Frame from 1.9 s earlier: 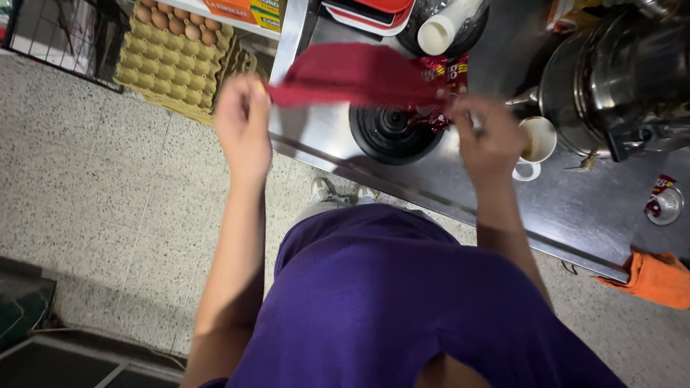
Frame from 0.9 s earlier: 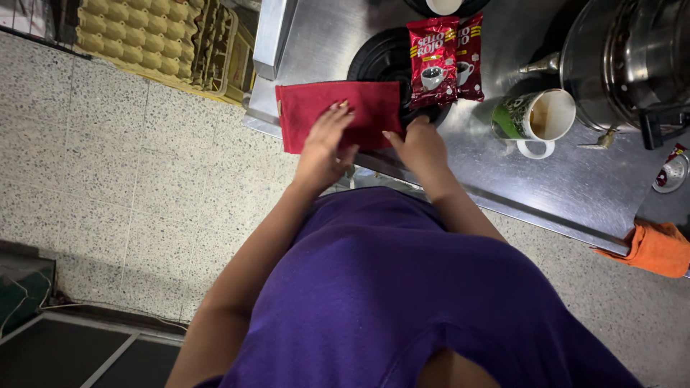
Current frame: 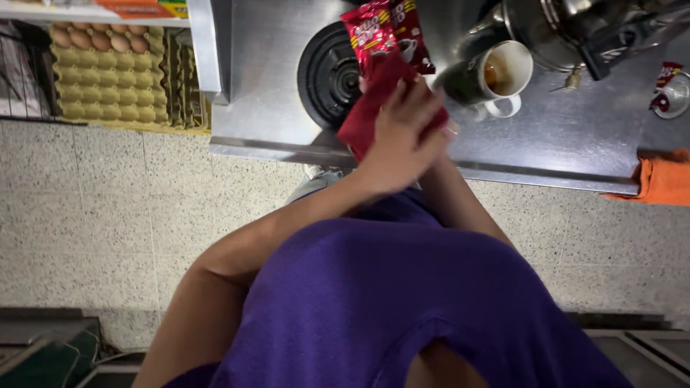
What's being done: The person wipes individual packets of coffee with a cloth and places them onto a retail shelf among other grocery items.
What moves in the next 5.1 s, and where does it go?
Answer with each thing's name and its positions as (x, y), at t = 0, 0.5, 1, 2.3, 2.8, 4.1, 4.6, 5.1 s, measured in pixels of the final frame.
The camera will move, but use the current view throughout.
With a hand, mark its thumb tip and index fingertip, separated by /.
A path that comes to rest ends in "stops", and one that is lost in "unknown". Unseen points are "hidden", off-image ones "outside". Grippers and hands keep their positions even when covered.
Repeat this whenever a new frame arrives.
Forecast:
red cloth: (377, 106) (457, 130) (466, 105) (466, 70) (352, 99) (347, 106) (317, 126) (325, 156)
red Sello Rojo coffee packet: (371, 34) (373, 45) (370, 78) (369, 113) hidden (327, 84) (292, 136) (260, 182)
left hand: (438, 130)/(429, 88) (378, 46)/(350, 43) (374, 82)/(358, 35) (361, 97)/(378, 83) (324, 83)/(333, 50) (317, 98)/(315, 66) (302, 146)/(299, 113) (235, 188)/(246, 169)
right hand: (419, 106)/(400, 81) (496, 114)/(473, 89) (475, 111)/(479, 84) (493, 52)/(471, 21) (358, 124)/(365, 70) (363, 119)/(345, 98) (330, 145)/(306, 120) (321, 167)/(299, 170)

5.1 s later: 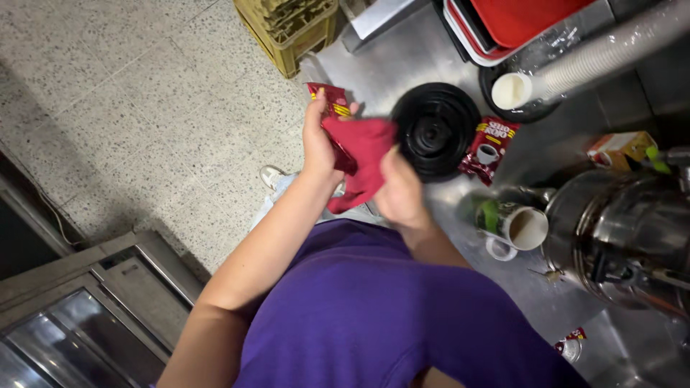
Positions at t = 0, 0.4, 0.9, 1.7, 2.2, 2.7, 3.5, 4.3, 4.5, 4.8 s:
red cloth: (362, 156) (390, 112) (402, 110) (402, 110) (402, 110) (402, 110) hidden hidden hidden hidden
red Sello Rojo coffee packet: (332, 116) (276, 107) (181, 50) outside outside outside outside outside outside outside
left hand: (317, 98)/(335, 97) (240, 78)/(274, 63) (160, 48)/(130, 13) outside outside outside outside outside outside outside
right hand: (387, 153)/(368, 139) (380, 99)/(394, 77) (190, 80)/(184, 61) outside outside outside outside outside outside outside

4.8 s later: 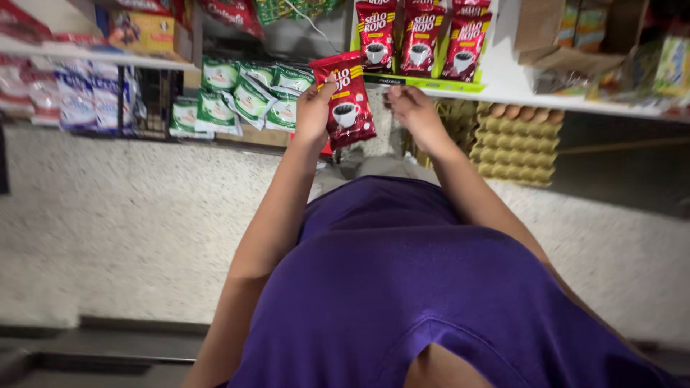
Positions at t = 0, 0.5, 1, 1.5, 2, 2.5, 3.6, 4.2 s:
red Sello Rojo coffee packet: (345, 99) (355, 55) (354, 41) (363, 33) (371, 37) (371, 43) (372, 48) (373, 51)
left hand: (333, 77)/(340, 76) (349, 45)/(351, 43) (347, 18)/(351, 19) (352, 5)/(361, 8) (363, 8)/(369, 8) (365, 23)/(357, 7) (373, 25)/(372, 15) (378, 36)/(371, 25)
right hand: (393, 91)/(389, 91) (396, 72)/(393, 65) (390, 33)/(396, 24) (385, 21)/(380, 17) (394, 13)/(384, 9) (394, 9)/(384, 10) outside (392, 20)/(386, 23)

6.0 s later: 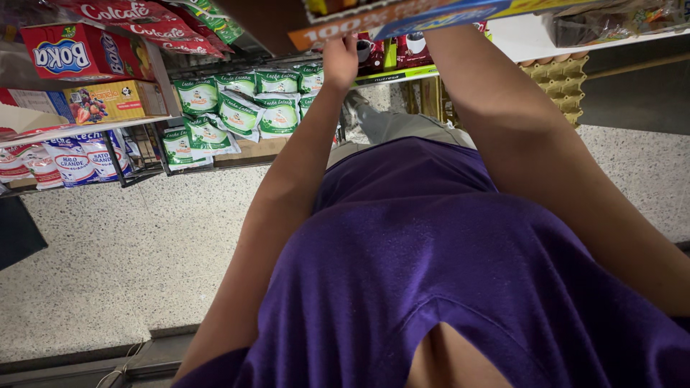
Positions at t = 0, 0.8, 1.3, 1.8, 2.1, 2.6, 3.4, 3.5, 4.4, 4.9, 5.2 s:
red Sello Rojo coffee packet: (368, 53) (368, 58) (353, 62) (353, 58) (358, 29) (358, 29) (358, 29) (358, 29) (358, 29) hidden hidden
left hand: (353, 34)/(353, 37) (355, 22)/(357, 27) outside outside (324, 40)/(317, 18) (399, 162)/(394, 117) (595, 218)/(609, 184) (652, 238)/(678, 207) outside outside outside
right hand: outside (378, 15)/(378, 20) (343, 75)/(358, 38) (349, 78)/(365, 36) (373, 87)/(390, 34) (458, 161)/(475, 118) (685, 261)/outside outside outside outside outside

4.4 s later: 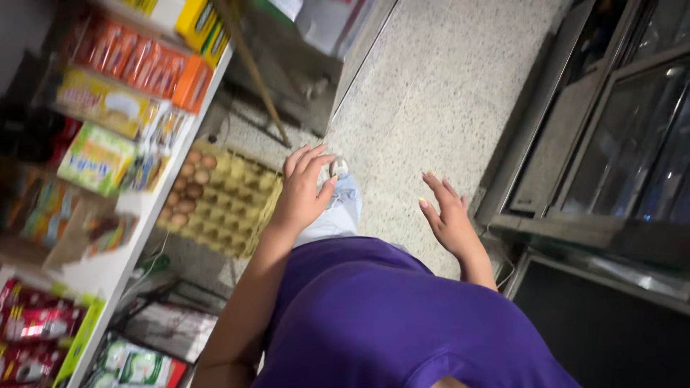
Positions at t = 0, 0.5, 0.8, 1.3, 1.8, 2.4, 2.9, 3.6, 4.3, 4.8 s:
left hand: (331, 180)/(330, 157) (335, 18)/(331, 2) outside outside outside outside outside outside outside outside
right hand: (420, 202)/(425, 176) (383, 12)/outside outside outside outside outside outside outside outside outside

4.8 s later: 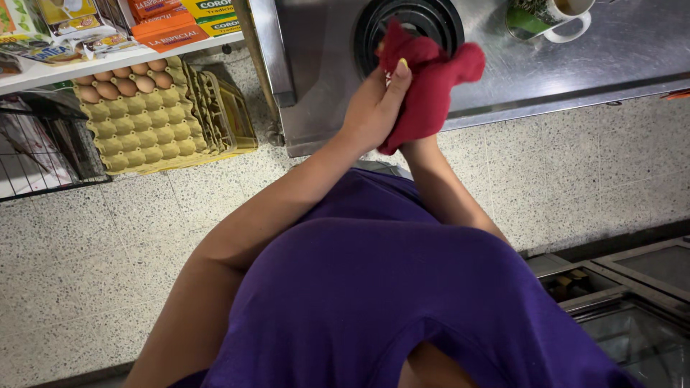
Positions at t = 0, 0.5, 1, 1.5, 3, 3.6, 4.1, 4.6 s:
red cloth: (426, 88) (451, 66) (371, 90) (355, 121) (345, 81) stops
red Sello Rojo coffee packet: (386, 67) (386, 127) (341, 98) (311, 82) (238, 177) (137, 272) (73, 302) outside
left hand: (401, 67)/(405, 57) (396, 99)/(401, 96) (309, 61)/(340, 55) (277, 61)/(284, 38) (201, 179)/(190, 173) (97, 303)/(88, 288) (88, 322)/(75, 316) outside
right hand: (403, 71)/(406, 54) (446, 55)/(416, 44) (339, 78)/(324, 39) (325, 130)/(303, 88) (241, 184)/(226, 157) (137, 275)/(131, 256) (53, 318)/(53, 297) outside

